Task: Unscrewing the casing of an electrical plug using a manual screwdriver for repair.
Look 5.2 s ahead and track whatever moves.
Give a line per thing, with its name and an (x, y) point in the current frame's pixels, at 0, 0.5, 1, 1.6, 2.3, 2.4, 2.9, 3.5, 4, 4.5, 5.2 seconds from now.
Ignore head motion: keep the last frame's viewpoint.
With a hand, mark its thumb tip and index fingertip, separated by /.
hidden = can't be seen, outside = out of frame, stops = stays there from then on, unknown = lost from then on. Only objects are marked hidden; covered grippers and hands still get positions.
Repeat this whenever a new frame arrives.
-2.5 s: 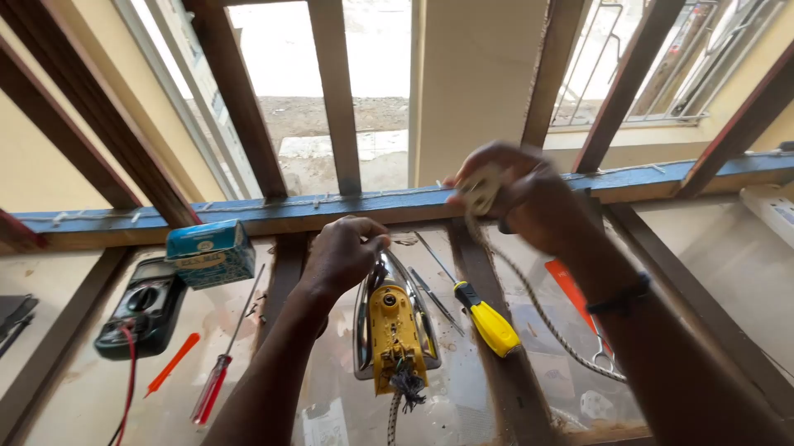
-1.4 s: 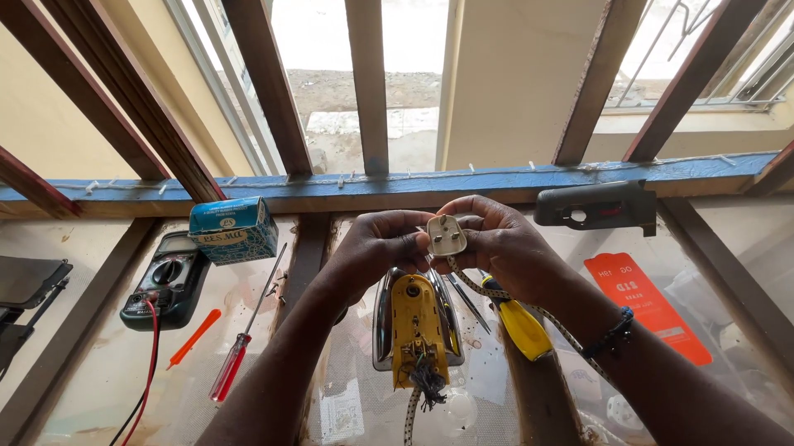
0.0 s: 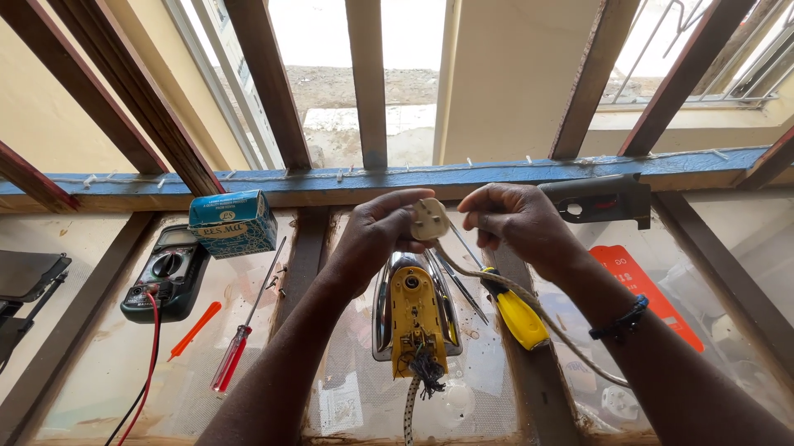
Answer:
white electrical plug on braided cord: (428, 219) (409, 209) (412, 215) (409, 219) (393, 220) (391, 222) stops
yellow and black screwdriver: (501, 292) (501, 292) (487, 302) (486, 245) (491, 177) (496, 159) (511, 176) (500, 180) (491, 184) (494, 179) (509, 176)
left hand: (410, 210)/(429, 193) (396, 197)/(405, 188) (401, 199)/(407, 197) (405, 198)/(412, 198) (380, 186)/(402, 196) (374, 187)/(398, 198) (377, 187)/(402, 198) (380, 188)/(403, 197) stops
right hand: (472, 221)/(460, 211) (483, 260)/(487, 263) (477, 266)/(481, 277) (469, 242)/(475, 237) (498, 210)/(512, 165) (508, 187)/(523, 156) (535, 145)/(573, 136) (521, 156)/(556, 143) (518, 191)/(537, 155) (546, 156)/(530, 157) (549, 159)/(535, 136)

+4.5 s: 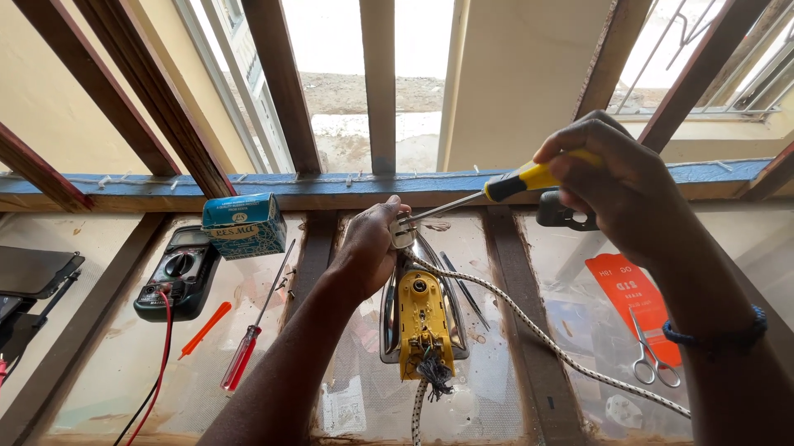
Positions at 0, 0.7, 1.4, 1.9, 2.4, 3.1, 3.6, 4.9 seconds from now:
yellow and black screwdriver: (509, 186) (523, 183) (520, 182) (519, 179) (521, 179) (526, 180) (527, 182) (531, 185)
left hand: (393, 198)/(413, 206) (395, 198)/(417, 205) (396, 195)/(417, 206) (395, 197)/(416, 204) (394, 201)/(417, 205) (402, 209)/(422, 205) stops
right hand: (557, 165)/(542, 165) (562, 168)/(547, 145) (567, 147)/(545, 147) (569, 173)/(564, 149) (569, 177)/(558, 152) (568, 162)/(560, 149) (585, 192)/(572, 149) (558, 159)/(558, 153)

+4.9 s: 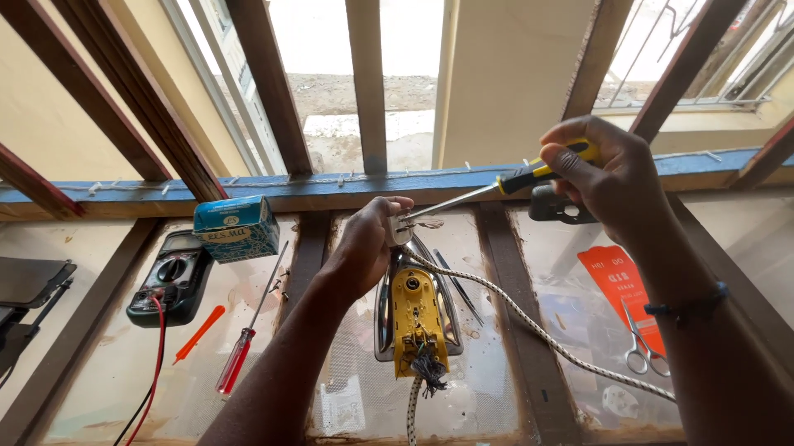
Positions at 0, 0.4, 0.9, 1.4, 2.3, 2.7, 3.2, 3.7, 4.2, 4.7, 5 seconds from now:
white electrical plug on braided cord: (398, 229) (401, 231) (402, 228) (409, 226) (431, 226) (434, 231) (425, 227) (428, 226) (434, 225) (443, 218) (466, 203)
yellow and black screwdriver: (517, 181) (520, 174) (537, 175) (550, 189) (555, 246) stops
white plug cover: hidden hidden hidden hidden hidden hidden hidden hidden (427, 221) (428, 219) (409, 212)
left hand: (392, 209)/(415, 203) (396, 212)/(418, 205) (394, 211)/(418, 203) (404, 203)/(419, 198) (425, 212)/(433, 196) (435, 219)/(441, 198) (420, 216)/(430, 198) (423, 230)/(434, 198) (440, 229)/(438, 203) (441, 229)/(437, 200) (415, 216)/(416, 193)
right hand: (544, 154)/(544, 148) (554, 144)/(555, 142) (586, 160)/(582, 142) (598, 155)/(590, 153) (453, 223)/(450, 221) (438, 224)/(440, 228) (464, 226)/(462, 220) (477, 203)/(467, 200) (432, 248)/(427, 201) (433, 245)/(431, 192) (472, 224)/(456, 184)

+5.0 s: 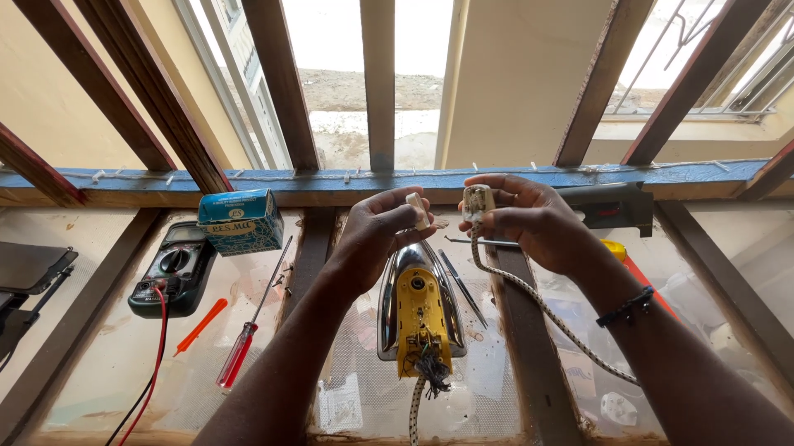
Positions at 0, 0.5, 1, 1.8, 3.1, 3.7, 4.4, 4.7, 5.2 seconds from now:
white electrical plug on braided cord: (476, 203) (477, 206) (475, 207) (465, 215) (419, 207) (411, 216) (408, 224) (401, 227) (399, 216)
yellow and black screwdriver: (516, 245) (516, 245) (516, 245) (516, 245) (557, 246) (549, 213) (521, 213) (522, 209) (526, 177)
white plug cover: (418, 211) (417, 213) (398, 220) hidden hidden hidden hidden hidden hidden
left hand: (425, 215)/(426, 192) (413, 216)/(425, 193) (393, 211)/(401, 199) (439, 215)/(444, 206) (434, 213)/(405, 212) (422, 224)/(429, 205) (422, 205)/(415, 199) (415, 213)/(408, 215) (423, 208)/(404, 197)
right hand: (482, 225)/(466, 184) (494, 228)/(468, 188) (489, 228)/(466, 189) (482, 232)/(461, 197) (586, 264)/(572, 250) (566, 225)/(550, 216) (535, 221)/(517, 203) (537, 216)/(521, 198) (541, 189)/(542, 171)

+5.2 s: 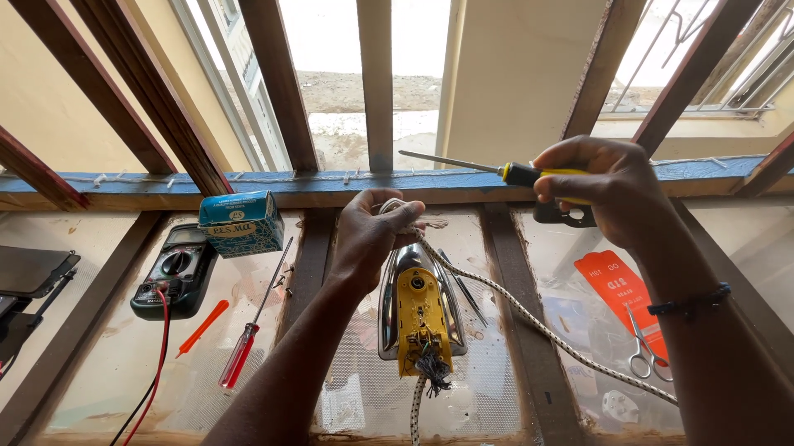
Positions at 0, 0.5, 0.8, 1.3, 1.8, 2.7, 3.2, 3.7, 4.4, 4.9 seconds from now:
yellow and black screwdriver: (522, 175) (546, 160) (537, 166) (512, 179) (509, 180) (498, 183) (505, 183) (503, 177) (516, 175) (512, 177)
left hand: (420, 207)/(402, 197) (421, 231)/(412, 187) (424, 234)/(421, 197) (428, 239)/(425, 198) (428, 241)/(424, 198) (426, 240)/(424, 198) (427, 242)/(427, 199) (426, 241)/(427, 199) (427, 240)/(419, 195) (428, 238)/(420, 198)
right hand: (537, 187)/(538, 169) (579, 142)/(601, 114) (568, 150)/(608, 121) (537, 163)/(570, 138) (536, 165)/(571, 139) (540, 175)/(526, 164) (576, 186)/(559, 181) (553, 190)/(541, 162) (564, 165)/(560, 152) (570, 181)/(563, 151)

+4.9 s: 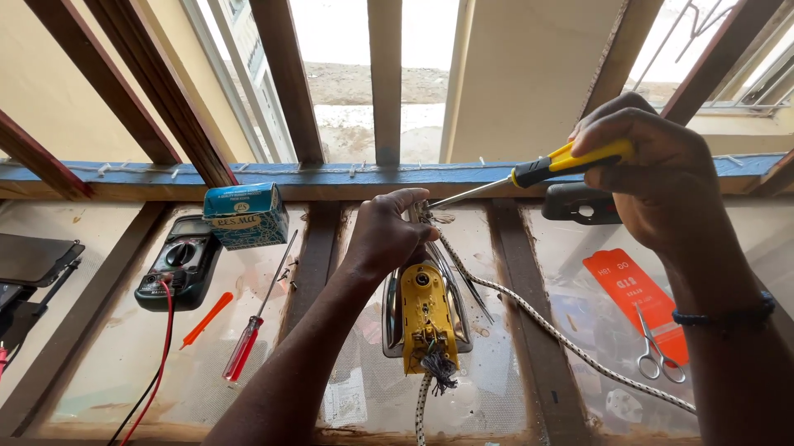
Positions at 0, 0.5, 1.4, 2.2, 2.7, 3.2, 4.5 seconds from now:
yellow and black screwdriver: (532, 173) (539, 171) (541, 171) (543, 175) (546, 176) (550, 168) (538, 178)
right hand: (588, 179)/(583, 148) (592, 180)/(584, 149) (571, 146)/(582, 129) (577, 147)/(588, 122) (576, 137)/(575, 145) (600, 163)/(610, 135) (588, 169)/(593, 148)

